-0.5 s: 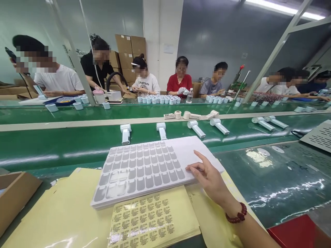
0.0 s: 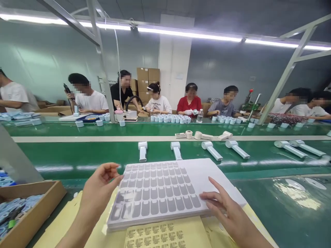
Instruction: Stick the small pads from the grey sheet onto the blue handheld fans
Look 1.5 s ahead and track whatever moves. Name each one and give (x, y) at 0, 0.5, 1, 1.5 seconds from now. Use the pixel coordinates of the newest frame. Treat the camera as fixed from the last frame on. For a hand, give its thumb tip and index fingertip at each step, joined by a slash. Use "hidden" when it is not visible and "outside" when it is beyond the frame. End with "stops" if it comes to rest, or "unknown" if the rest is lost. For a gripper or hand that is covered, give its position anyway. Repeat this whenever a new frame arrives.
left hand: (126, 172)/(116, 168) (138, 171)/(135, 177) (138, 173)/(135, 182) (132, 170)/(132, 170)
right hand: (212, 197)/(209, 179) (204, 184)/(201, 166) (189, 169)/(187, 156) (188, 170)/(183, 160)

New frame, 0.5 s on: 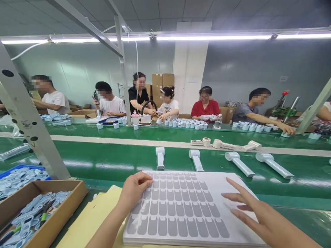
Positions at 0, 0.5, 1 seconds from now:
left hand: (153, 179)/(150, 184) (153, 181)/(150, 190) (147, 177)/(147, 177)
right hand: (231, 205)/(224, 180) (209, 182)/(206, 166) (208, 183)/(201, 170)

